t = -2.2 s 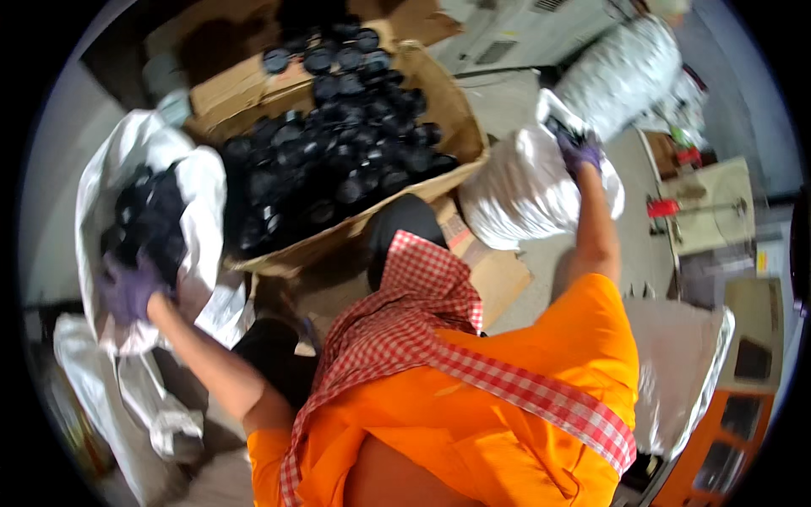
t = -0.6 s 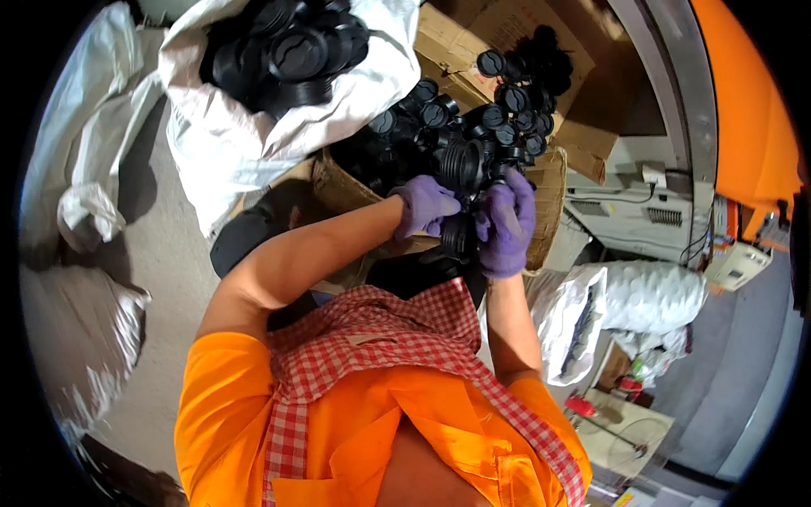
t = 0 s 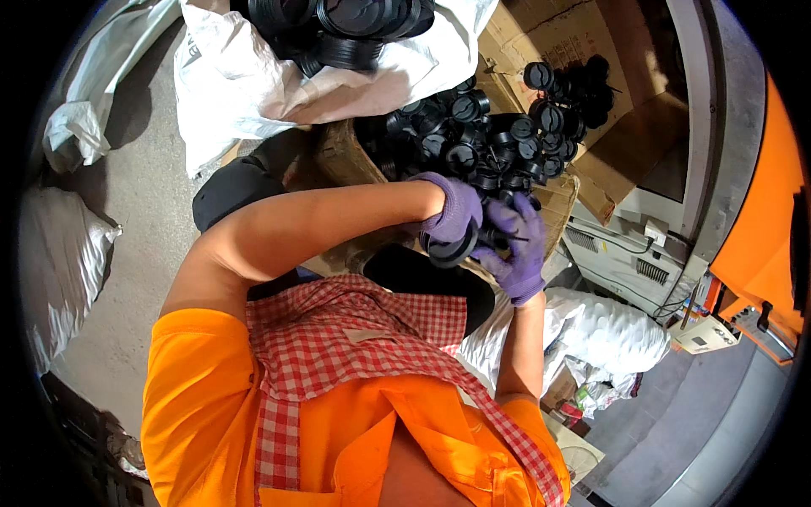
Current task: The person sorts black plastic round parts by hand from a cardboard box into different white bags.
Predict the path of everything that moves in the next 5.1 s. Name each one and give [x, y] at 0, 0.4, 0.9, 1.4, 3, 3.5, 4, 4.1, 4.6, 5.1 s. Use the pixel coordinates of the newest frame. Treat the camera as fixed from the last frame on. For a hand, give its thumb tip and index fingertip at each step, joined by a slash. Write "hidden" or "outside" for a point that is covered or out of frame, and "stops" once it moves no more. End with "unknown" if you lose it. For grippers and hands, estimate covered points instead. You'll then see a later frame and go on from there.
bunch of black plastic caps: [466, 238] [454, 242] [483, 224] hidden hidden hidden hidden hidden hidden hidden
bunch of black plastic caps: hidden hidden hidden hidden hidden hidden [481, 188] [483, 196] [469, 224] [475, 226]
left hand: [444, 236]/[450, 231] [443, 235]/[440, 222] [482, 202]/[494, 197] [427, 17]/outside [492, 230]/[506, 213] outside [474, 153]/[469, 115] [490, 198]/[486, 166] [451, 214]/[459, 201] [483, 218]/[506, 191]
right hand: [474, 251]/[496, 212] [458, 248]/[465, 238] [529, 234]/[514, 212] [470, 163]/[489, 152] [507, 187]/[504, 173] [426, 185]/[430, 165] [484, 184]/[482, 171] [485, 189]/[487, 172] [466, 240]/[472, 217] [522, 185]/[508, 173]

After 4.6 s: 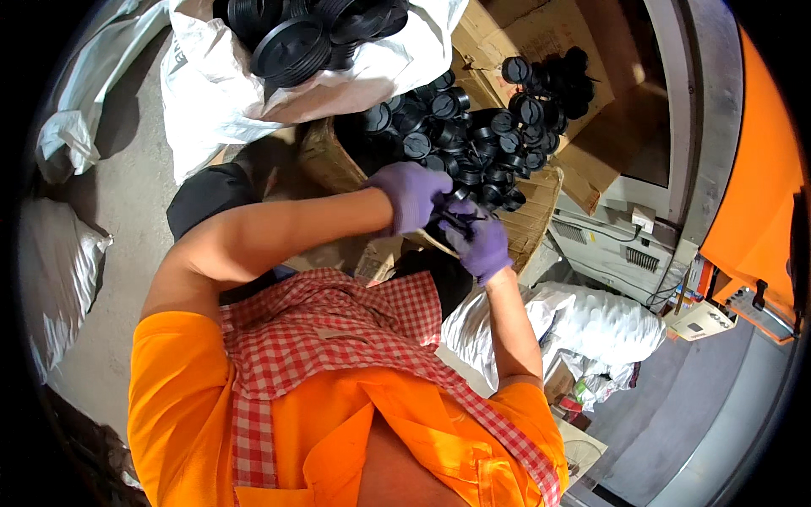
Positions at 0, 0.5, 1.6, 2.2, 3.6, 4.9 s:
white woven sack of black caps: [298, 74] [298, 74] [298, 74] [298, 74] [298, 74] [329, 2]
bunch of black plastic caps: hidden hidden [445, 179] [437, 185] [446, 263] outside
left hand: [431, 206]/[438, 194] [460, 206]/[482, 179] [445, 197]/[460, 178] [442, 154]/[461, 140] [430, 277]/[460, 254] outside
right hand: [447, 231]/[452, 208] [499, 174]/[484, 162] [458, 205]/[464, 194] [455, 212]/[424, 172] [485, 251]/[491, 244] [364, 40]/[386, 43]

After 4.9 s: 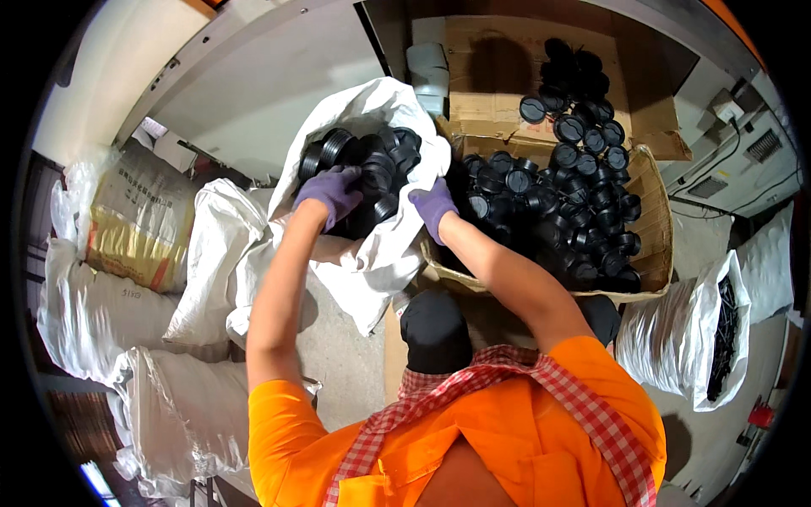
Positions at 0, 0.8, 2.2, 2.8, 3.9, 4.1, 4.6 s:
white woven sack of black caps: [361, 196] [316, 198] [343, 222] stops
open cardboard box of black caps: [547, 213] [547, 213] [532, 223] [537, 212] [539, 223] [531, 203] [522, 197]
left hand: [357, 194]/[355, 173] [222, 204]/[222, 204] [465, 314]/[479, 296] [471, 287]/[472, 281] [531, 274]/[538, 252] [518, 267]/[529, 243] [512, 269]/[527, 236]
right hand: [407, 194]/[424, 181] [367, 174]/[385, 157] [507, 359]/[503, 365] [488, 332]/[488, 326] [634, 155]/[642, 137] [614, 84]/[626, 67] [586, 107]/[587, 99]

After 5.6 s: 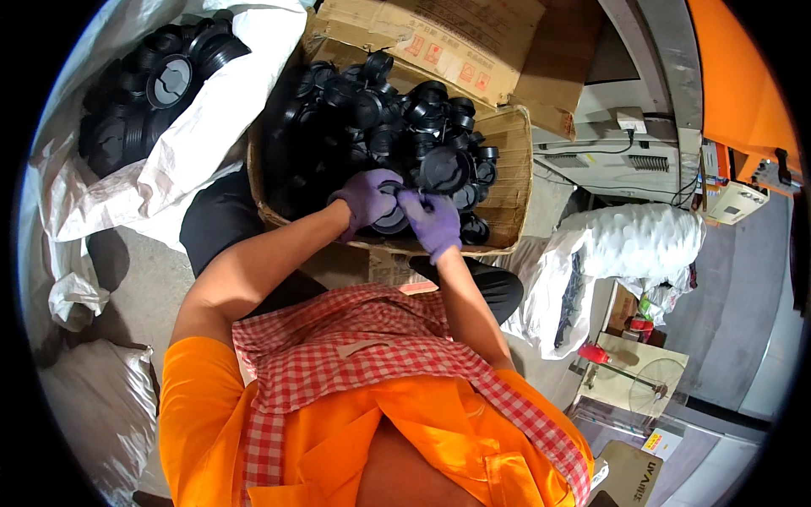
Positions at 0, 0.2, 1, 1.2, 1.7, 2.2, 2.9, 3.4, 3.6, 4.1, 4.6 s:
bunch of black plastic caps: [403, 196] [384, 225] [411, 210] [410, 196] hidden hidden hidden hidden hidden hidden hidden
bunch of black plastic caps: hidden hidden hidden hidden [467, 169] [414, 210] [290, 46] hidden hidden hidden hidden
bunch of black plastic caps: hidden hidden hidden hidden hidden hidden hidden [397, 113] [398, 211] [407, 227] [405, 167]
left hand: [398, 201]/[399, 182] [389, 219]/[398, 208] [413, 225]/[429, 198] [402, 174]/[429, 155] [377, 141]/[381, 111] [402, 198]/[411, 185] [300, 74]/[301, 27] [403, 163]/[399, 141] [389, 200]/[399, 188] [388, 216]/[387, 201] [401, 178]/[419, 151]
right hand: [403, 197]/[420, 190] [412, 243]/[430, 207] [442, 179]/[434, 171] [429, 155]/[426, 144] [448, 179]/[444, 174] [406, 224]/[409, 216] [410, 103]/[420, 93] [422, 133]/[415, 131] [421, 197]/[410, 179] [405, 216]/[400, 200] [455, 138]/[446, 128]

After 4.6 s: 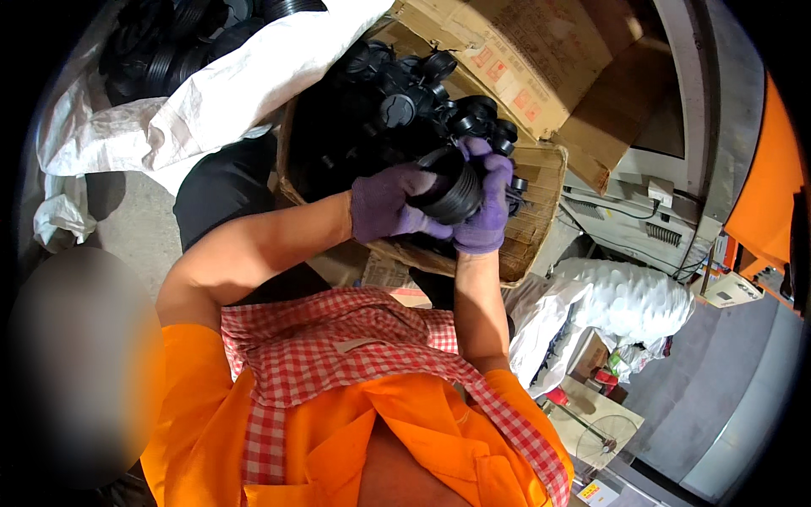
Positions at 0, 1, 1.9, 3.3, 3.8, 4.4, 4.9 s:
bunch of black plastic caps: hidden [435, 135] [438, 156] [439, 215] [429, 203] hidden hidden
thin black plastic sprues: hidden hidden hidden [510, 211] [548, 279] hidden hidden
left hand: [443, 200]/[467, 175] [431, 133]/[431, 101] [438, 161]/[458, 144] [430, 200]/[450, 190] [413, 222]/[456, 210] outside [406, 113]/[406, 91]
right hand: [504, 171]/[498, 157] [449, 167]/[447, 154] [453, 131]/[459, 119] [482, 199]/[477, 195] [545, 278]/[555, 271] [556, 285]/[563, 277] [348, 156]/[337, 131]

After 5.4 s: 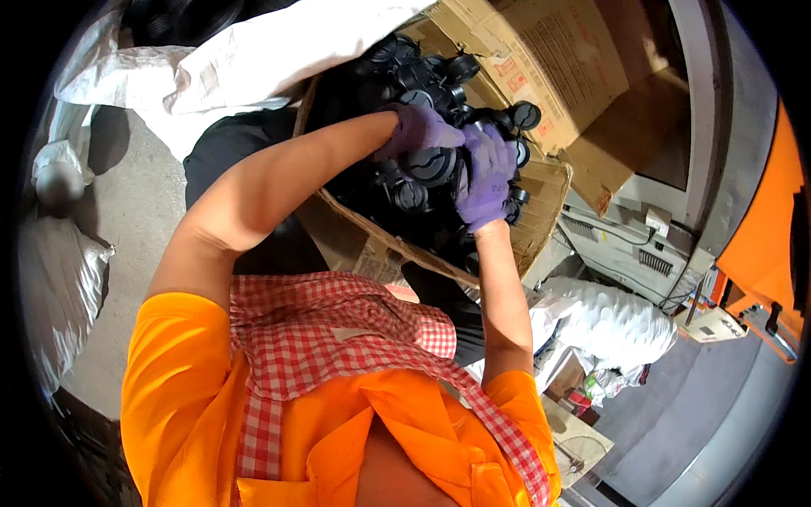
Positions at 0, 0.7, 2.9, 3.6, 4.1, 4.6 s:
bunch of black plastic caps: [433, 162] [458, 164] hidden hidden hidden hidden
thin black plastic sprues: hidden [519, 173] [554, 313] hidden hidden hidden
left hand: [449, 161]/[449, 144] [457, 149]/[473, 135] unknown
right hand: [456, 160]/[462, 137] [469, 182]/[461, 174] [557, 306]/[556, 314] [470, 233]/[469, 214] [406, 179]/[410, 167] [443, 242]/[447, 240]

